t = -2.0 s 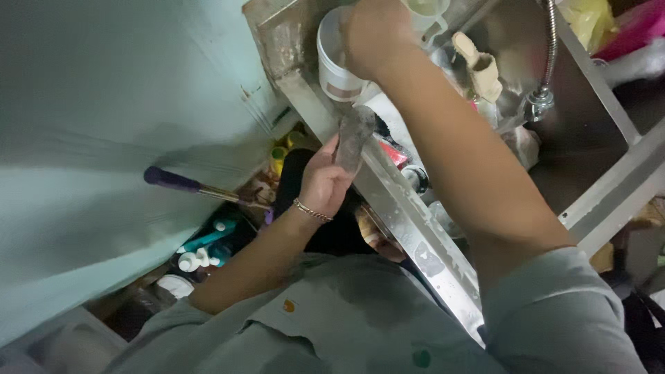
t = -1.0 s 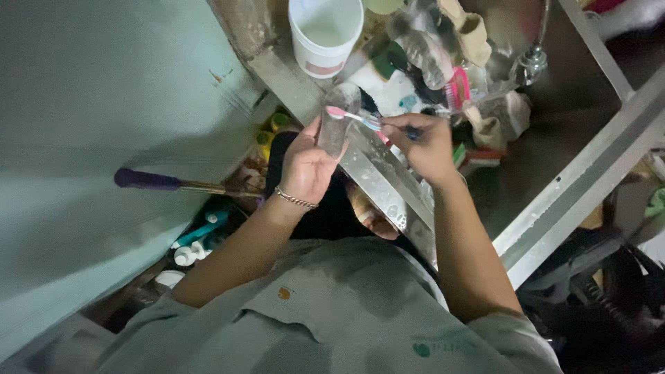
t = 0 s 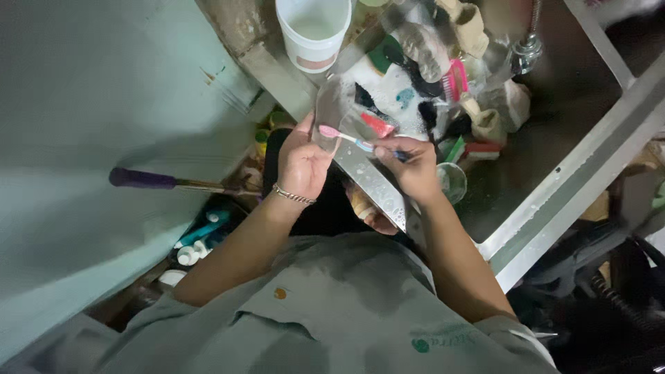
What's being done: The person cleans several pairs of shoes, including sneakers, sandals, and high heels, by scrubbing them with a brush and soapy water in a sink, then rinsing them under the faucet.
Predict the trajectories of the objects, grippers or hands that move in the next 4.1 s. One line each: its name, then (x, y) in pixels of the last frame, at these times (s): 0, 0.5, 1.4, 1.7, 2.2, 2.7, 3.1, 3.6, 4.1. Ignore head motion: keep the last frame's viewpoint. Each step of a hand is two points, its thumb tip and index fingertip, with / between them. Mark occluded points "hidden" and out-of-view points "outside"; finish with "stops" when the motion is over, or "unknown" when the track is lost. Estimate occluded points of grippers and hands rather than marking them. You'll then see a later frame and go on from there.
gray shoe insole: (331, 112) (334, 111) hidden hidden hidden hidden hidden (344, 86) (344, 86)
pink and blue toothbrush: (361, 143) (402, 114) hidden hidden hidden hidden (392, 108) stops
left hand: (329, 151)/(327, 101) (340, 147)/(334, 99) (299, 148)/(296, 139) (196, 140)/(203, 135) (208, 173)/(184, 169) (295, 232)/(251, 198) (438, 207)/(411, 140) (524, 203)/(517, 187) (427, 103)/(422, 96)
right hand: (372, 145)/(374, 140) (413, 133)/(411, 127) (306, 68)/(308, 63) (242, 185)/(260, 178) (521, 113)/(528, 102) (602, 119)/(652, 114) outside (514, 203)/(542, 207) (442, 130)/(461, 120)

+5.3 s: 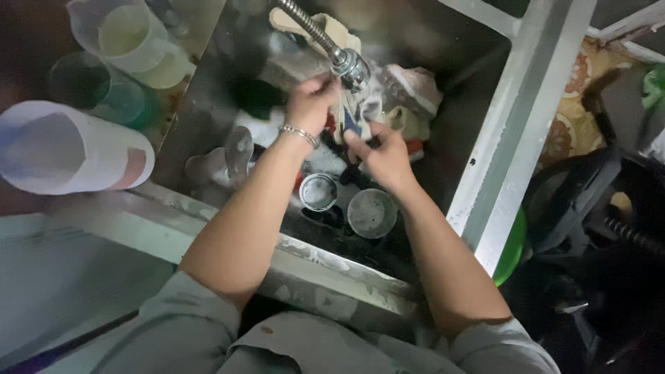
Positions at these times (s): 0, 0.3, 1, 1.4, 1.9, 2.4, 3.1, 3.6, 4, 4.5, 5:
small white and navy strap sneaker: (348, 112) (372, 197) (488, 280) outside (247, 371) (233, 369) outside outside outside outside outside
small white and navy strap sneaker: (369, 107) (368, 121) (399, 143) (395, 190) (320, 308) (367, 299) (354, 267) (364, 250) (360, 250) (359, 244) (360, 205)
left hand: (344, 72)/(342, 74) (280, 61)/(285, 36) (200, 60)/(200, 12) (298, 101)/(276, 91) (239, 150)/(267, 138) (250, 147)/(262, 131) (297, 149)/(284, 135) (288, 159)/(281, 129) (283, 151)/(276, 128) (311, 184)/(297, 133) (326, 175)/(293, 140)
right hand: (346, 133)/(351, 144) (360, 115)/(352, 115) (354, 123)/(354, 112) (338, 166)/(345, 154) (308, 196)/(321, 167) (354, 229)/(373, 218) (360, 209)/(369, 191) (362, 206)/(372, 191) (360, 207)/(374, 191) (360, 206)/(372, 189) (364, 182)/(374, 164)

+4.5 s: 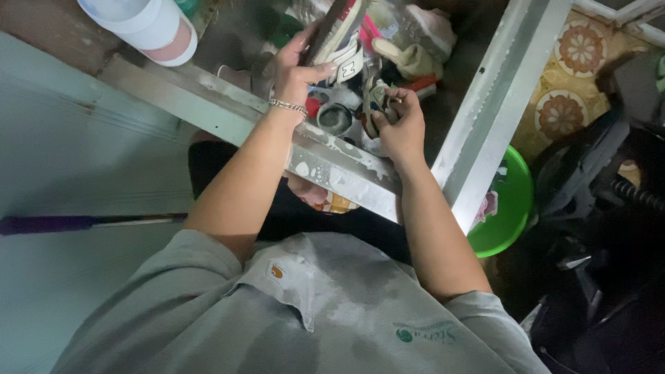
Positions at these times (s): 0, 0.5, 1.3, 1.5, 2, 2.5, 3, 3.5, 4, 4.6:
small white and navy strap sneaker: (339, 37) (342, 41) (352, 46) (354, 46) (365, 72) (361, 61) (359, 71) (365, 51) (367, 61) (359, 60)
small white and navy strap sneaker: (375, 106) (376, 82) (361, 92) (365, 88) hidden hidden hidden (347, 77) stops
left hand: (333, 69)/(323, 21) (346, 70)/(321, 21) (329, 37)/(331, 37) (323, 30)/(333, 39) (346, 41)/(351, 59) (357, 77)/(354, 27) (365, 84)/(368, 43) (348, 45)/(350, 28) (347, 64)/(351, 30) (369, 68)/(357, 87)
right hand: (375, 111)/(387, 93) (379, 92)/(390, 73) (369, 91)/(372, 69) (368, 89)/(371, 63) (395, 52)/(390, 54) (381, 59)/(381, 39) (381, 66)/(385, 78) (411, 53)/(400, 78) (378, 66)/(398, 41) (366, 76)/(394, 33)

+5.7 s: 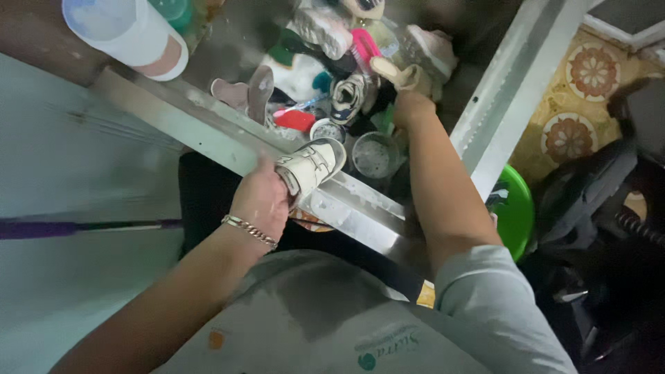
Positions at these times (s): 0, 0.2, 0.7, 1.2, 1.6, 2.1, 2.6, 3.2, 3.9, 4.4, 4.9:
small white and navy strap sneaker: (310, 168) (312, 169) (309, 177) (308, 175) (305, 170) (320, 178) (326, 169) (323, 171) stops
green scrub brush: (386, 119) (385, 116) (384, 106) (384, 115) (384, 126) (384, 148) (374, 155) (360, 164) (369, 156) (367, 168) (344, 196)
left hand: (259, 157)/(289, 162) (290, 142)/(291, 169) (257, 173)/(291, 172) (298, 169)/(296, 175) (350, 202)/(330, 180) (333, 209)/(342, 202) (344, 198)/(338, 169) (345, 200)/(345, 167) (345, 205)/(336, 188) (347, 211)/(333, 194) (346, 214)/(338, 208)
right hand: (401, 112)/(402, 106) (387, 118)/(398, 108) (397, 106)/(401, 110) (357, 164)/(376, 158) (368, 155)/(375, 156) (410, 154)/(389, 141) (388, 129)/(394, 149) (371, 136)/(378, 157) (383, 128)/(389, 148) (374, 138)/(383, 159) (345, 167)/(359, 184)

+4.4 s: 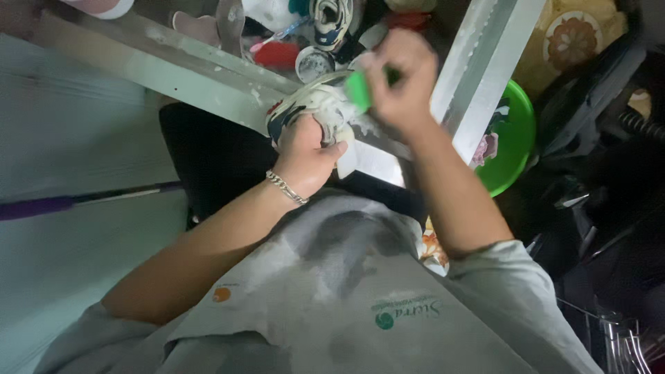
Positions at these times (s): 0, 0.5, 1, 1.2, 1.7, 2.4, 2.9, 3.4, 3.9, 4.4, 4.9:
small white and navy strap sneaker: (316, 110) (312, 108) (318, 102) (326, 99) (321, 103) (330, 95) (333, 96) (331, 122) (327, 126) (344, 119) (325, 125)
green scrub brush: (362, 89) (340, 124) (363, 92) (369, 82) (352, 99) (372, 78) (380, 66) (368, 107) (348, 126) (385, 83) (315, 152)
left hand: (345, 144)/(328, 129) (344, 148)/(336, 143) (343, 137)/(326, 108) (342, 132)/(348, 103) (344, 131)/(348, 97) (340, 120)/(341, 91) (341, 130)/(340, 95) (362, 162)/(347, 159) (370, 165)/(357, 170) (377, 170)/(360, 164) (381, 174)/(364, 153)
right hand: (366, 51)/(378, 77) (337, 90)/(355, 110) (385, 61)/(390, 84) (386, 48)/(392, 74) (365, 62)/(373, 92) (389, 42)/(389, 68) (390, 32)/(401, 59) (374, 69)/(385, 98) (360, 89)/(376, 116) (387, 48)/(408, 74) (293, 125)/(312, 132)

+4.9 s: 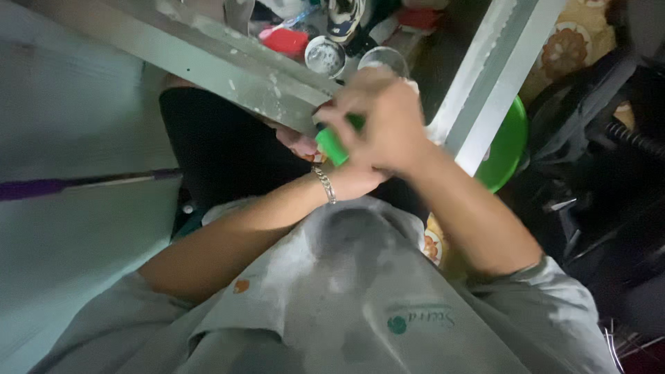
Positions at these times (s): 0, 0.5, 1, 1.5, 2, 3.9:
small white and navy strap sneaker: (338, 116) (358, 114) (353, 116) (346, 116) (367, 105) (348, 90)
green scrub brush: (336, 142) (380, 83) (359, 97) (345, 107) (414, 57) (374, 56)
left hand: (392, 169)/(375, 147) (396, 168)/(377, 150) (399, 169)/(380, 145) (389, 168)/(380, 144) (394, 166)/(378, 146) (349, 107)/(343, 116)
right hand: (316, 113)/(333, 122) (401, 55)/(397, 59) (376, 75)/(364, 79) (354, 75)/(355, 80) (424, 22)/(438, 51) (389, 75)/(395, 74)

